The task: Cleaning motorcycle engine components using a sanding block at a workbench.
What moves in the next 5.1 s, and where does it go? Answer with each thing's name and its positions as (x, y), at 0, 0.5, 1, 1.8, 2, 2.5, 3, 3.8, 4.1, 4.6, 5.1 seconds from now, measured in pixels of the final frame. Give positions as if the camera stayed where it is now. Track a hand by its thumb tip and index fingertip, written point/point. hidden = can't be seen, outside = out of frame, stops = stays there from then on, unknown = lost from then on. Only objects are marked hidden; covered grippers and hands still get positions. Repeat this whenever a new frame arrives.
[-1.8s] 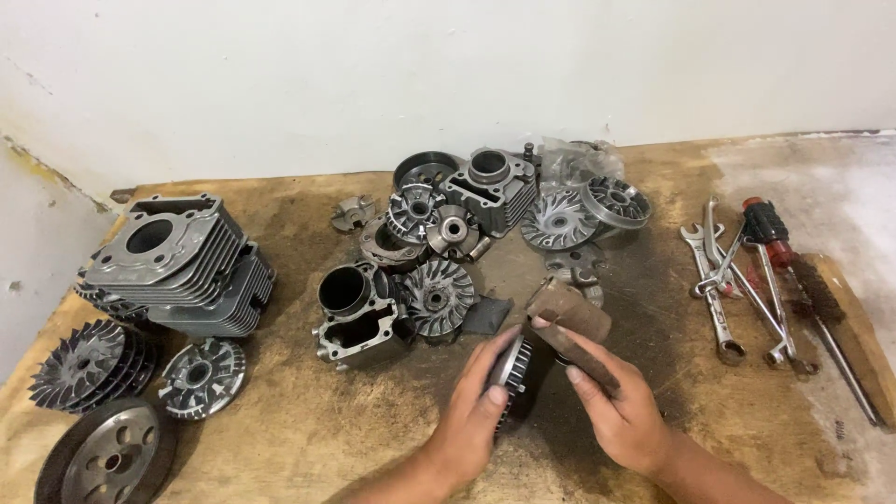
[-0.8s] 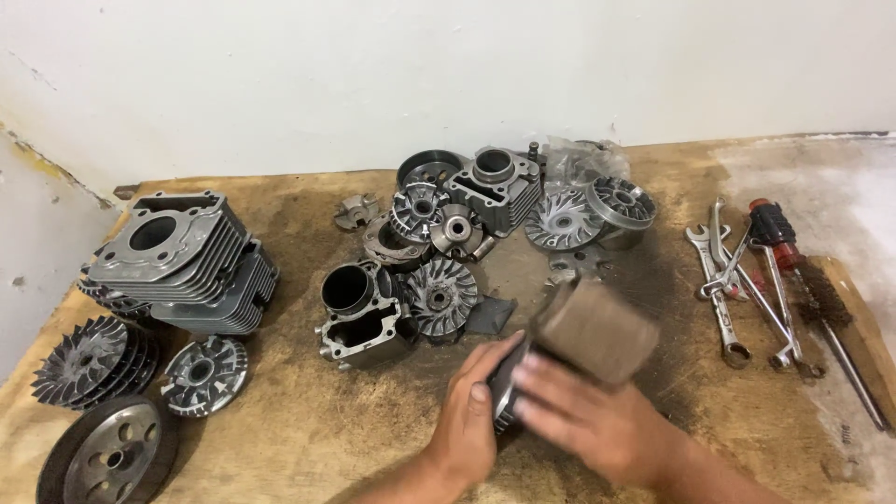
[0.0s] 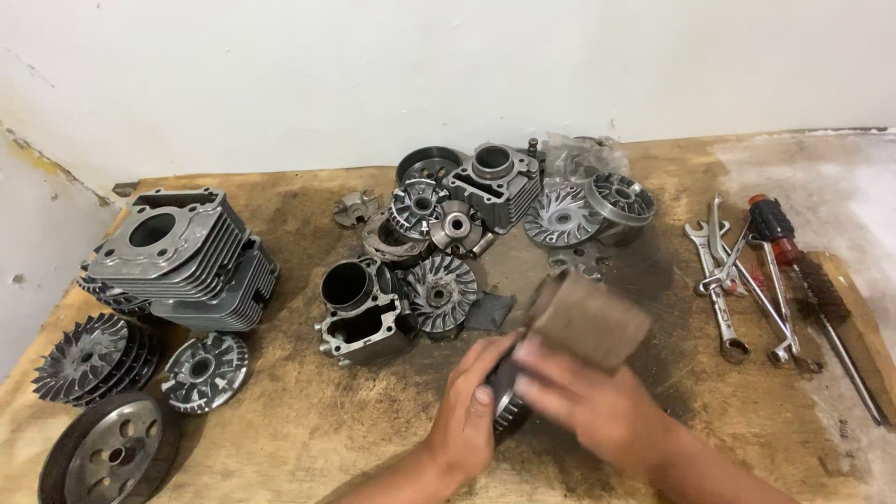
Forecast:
round finned metal variator pulley: (508, 398) (516, 379) (504, 400) (505, 400) (516, 397) (500, 410) (513, 390) (508, 406) (503, 374) (494, 391) (503, 383)
brown sandpaper roll: (587, 322) (600, 299) (570, 341) (579, 332) (586, 299) (569, 342) (592, 293) (574, 328) (632, 271) (545, 306) (569, 298)
left hand: (485, 388)/(530, 337) (536, 410)/(533, 328) (531, 432)/(539, 345) (529, 432)/(534, 336) (537, 434)/(529, 331) (541, 437)/(544, 341) (532, 426)/(521, 327) (529, 440)/(537, 337) (512, 396)/(506, 334) (507, 416)/(506, 318) (522, 412)/(514, 323)
right hand: (527, 402)/(508, 381) (572, 369)/(539, 347) (536, 427)/(507, 411) (550, 432)/(517, 407) (561, 391)/(525, 366) (539, 448)/(512, 425) (558, 385)/(526, 359) (541, 427)/(516, 409) (598, 362)/(559, 334) (536, 407)/(497, 384) (552, 392)/(513, 370)

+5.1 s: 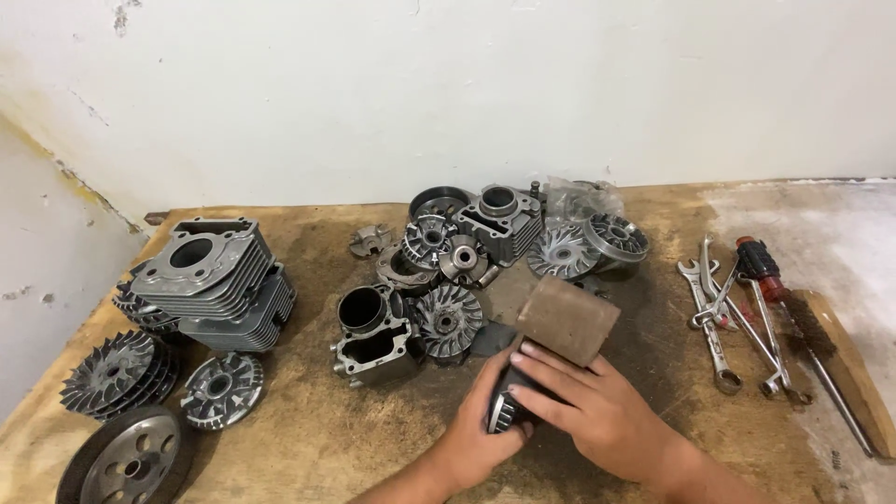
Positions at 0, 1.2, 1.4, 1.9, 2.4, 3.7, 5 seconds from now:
round finned metal variator pulley: (505, 403) (496, 412) (503, 411) (504, 412) (503, 408) (502, 421) (496, 382)
brown sandpaper roll: (567, 322) (548, 350) (560, 333) (554, 337) (560, 334) (548, 343) (575, 331)
left hand: (523, 431)/(516, 346) (517, 435)/(519, 359) (514, 438)/(529, 366) (521, 437)/(534, 368) (517, 433)/(530, 357) (516, 445)/(530, 354) (532, 412)/(497, 316)
right hand: (551, 412)/(515, 388) (534, 448)/(504, 424) (540, 421)/(512, 400) (532, 422)/(506, 400) (542, 417)/(516, 393) (534, 426)/(508, 415) (557, 417)/(540, 392)

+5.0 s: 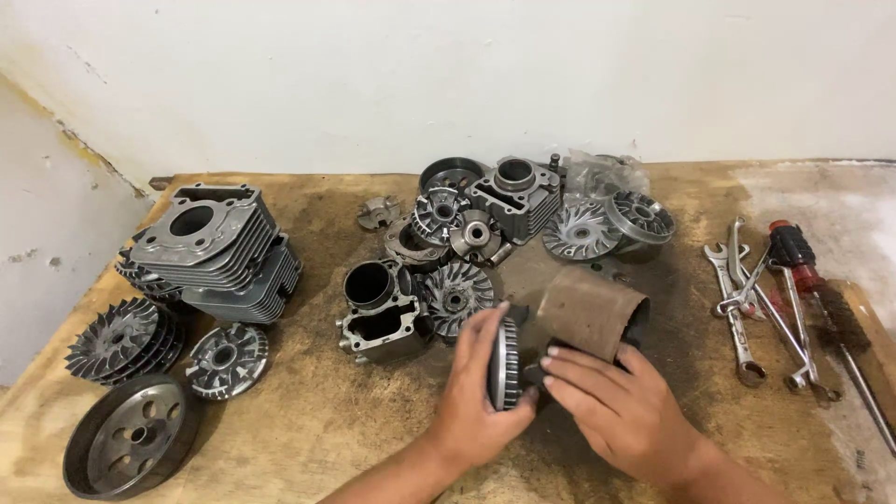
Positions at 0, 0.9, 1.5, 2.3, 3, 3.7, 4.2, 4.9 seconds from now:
round finned metal variator pulley: (505, 364) (496, 360) (504, 357) (503, 359) (501, 364) (521, 395) (507, 385) (502, 397)
brown sandpaper roll: (591, 315) (592, 319) (587, 328) (581, 327) (602, 314) (602, 305) (568, 332) (553, 338)
left hand: (541, 396)/(509, 296) (521, 382)/(492, 299) (526, 385)/(505, 300) (516, 392)/(519, 314) (519, 390)/(517, 310) (524, 417)/(534, 343) (522, 421)/(538, 339) (532, 419)/(539, 368)
right hand: (568, 403)/(551, 377) (565, 412)/(536, 372) (560, 415)/(536, 382) (561, 406)/(539, 383) (570, 395)/(553, 362) (567, 394)/(543, 357) (539, 429)/(520, 399) (531, 434)/(512, 408)

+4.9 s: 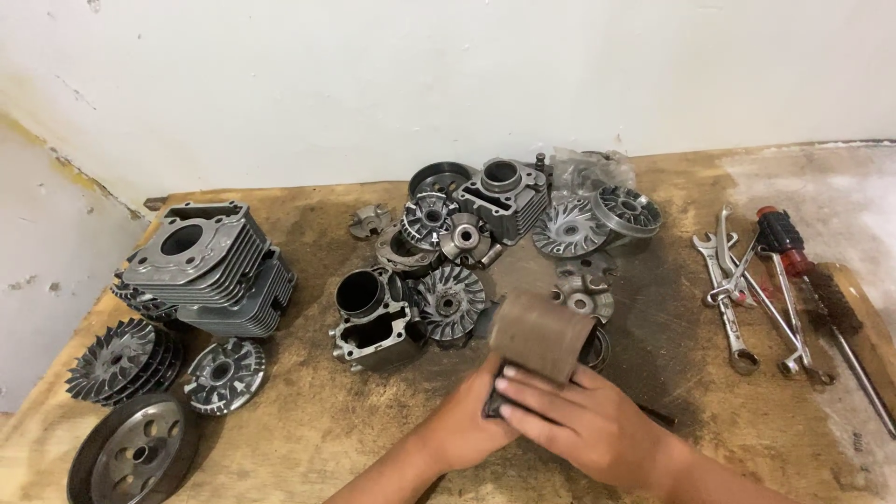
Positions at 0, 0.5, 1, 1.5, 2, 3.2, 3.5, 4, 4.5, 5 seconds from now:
round finned metal variator pulley: (496, 399) (492, 396) (505, 384) (505, 386) (501, 395) (511, 371) (505, 386) (512, 387) (500, 397) (511, 389)
brown sandpaper roll: (542, 337) (536, 326) (563, 301) (561, 307) (542, 318) (594, 287) (558, 324) (568, 301) (554, 347) (574, 299)
left hand: (526, 420)/(531, 369) (519, 414)/(530, 377) (512, 418)/(526, 329) (522, 414)/(527, 334) (511, 421)/(532, 374) (531, 400)/(521, 319) (518, 421)/(523, 336) (530, 416)/(531, 338) (526, 421)/(526, 334) (532, 423)/(524, 330)
right hand: (524, 435)/(503, 410) (528, 423)/(507, 399) (551, 379)/(517, 357) (547, 399)/(519, 370) (541, 409)/(510, 383) (569, 372)/(546, 345) (541, 426)/(517, 400) (546, 405)/(524, 374) (536, 441)/(513, 418) (551, 401)/(528, 370)

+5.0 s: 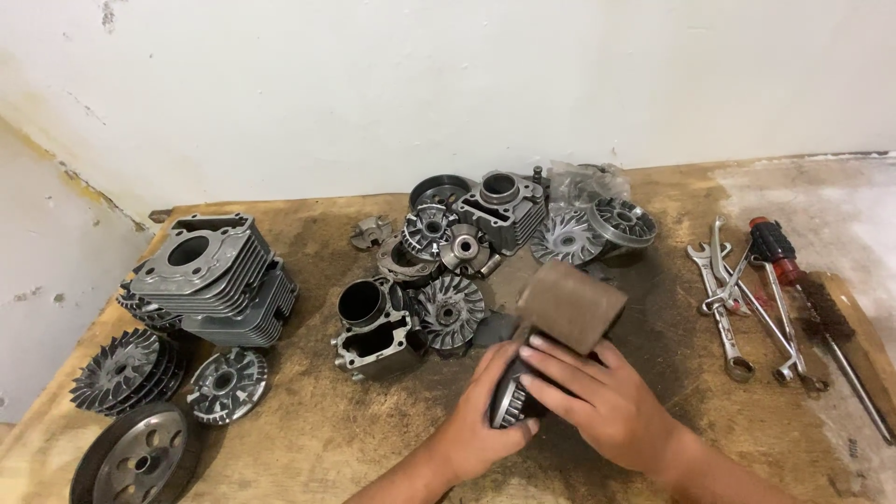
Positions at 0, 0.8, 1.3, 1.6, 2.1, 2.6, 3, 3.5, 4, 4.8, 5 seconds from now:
round finned metal variator pulley: (511, 398) (507, 409) (502, 401) (498, 406) (517, 399) (511, 393) (502, 402) (517, 396) (513, 390) (510, 383) (480, 371)
brown sandpaper roll: (571, 308) (570, 323) (558, 330) (551, 351) (584, 300) (577, 316) (568, 337) (597, 292) (591, 301) (629, 281) (619, 294)
left hand: (532, 431)/(523, 339) (535, 436)/(528, 340) (526, 430)/(530, 341) (525, 434)/(526, 341) (528, 443)/(526, 336) (526, 426)/(524, 349) (527, 431)/(541, 379) (521, 437)/(538, 356) (520, 423)/(525, 345) (486, 377)/(489, 322) (463, 364)/(469, 317)
right hand: (550, 409)/(527, 378) (528, 427)/(514, 411) (537, 430)/(518, 415) (534, 440)/(513, 420) (566, 394)/(541, 364) (571, 411)/(522, 388) (540, 439)/(510, 416) (580, 365)/(541, 342) (575, 392)/(531, 356) (574, 372)/(549, 342) (583, 379)/(558, 350)

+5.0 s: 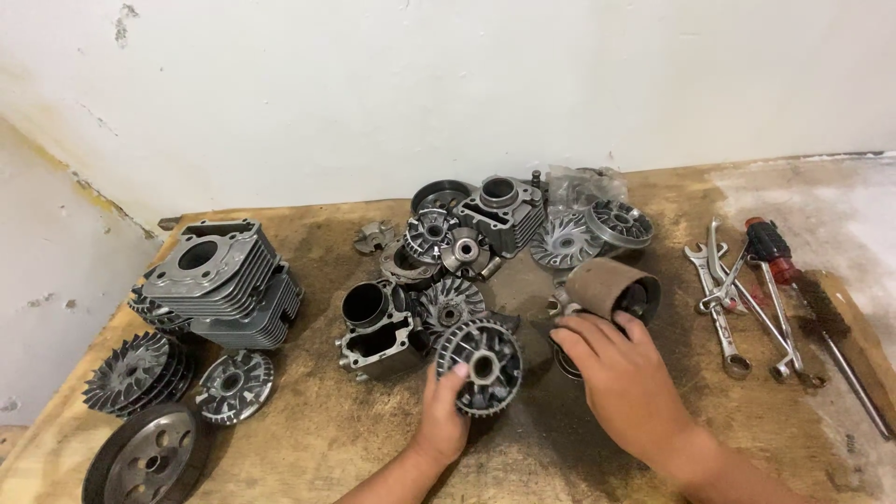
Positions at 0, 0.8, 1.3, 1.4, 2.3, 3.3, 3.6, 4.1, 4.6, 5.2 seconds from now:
round finned metal variator pulley: (477, 368) (460, 353) (457, 349) (458, 347) (504, 342) (426, 410) (388, 422) (323, 429) (240, 421) (202, 371)
brown sandpaper roll: (612, 293) (545, 329) (531, 334) stops
left hand: (461, 361)/(467, 316) (421, 352)/(434, 310) (419, 353)/(428, 309) (426, 352)/(425, 308) (499, 388)/(463, 299) (414, 480)/(379, 386) (373, 488)/(334, 400) (314, 494)/(270, 415) (229, 481)/(187, 411) (181, 416)/(162, 367)
right hand: (577, 374)/(552, 345) (551, 404)/(536, 384) (555, 417)/(519, 377) (544, 399)/(522, 361) (533, 386)/(550, 330) (480, 453)/(477, 381) (441, 461)/(442, 391) (377, 461)/(371, 395) (286, 448)/(291, 385) (237, 390)/(250, 344)

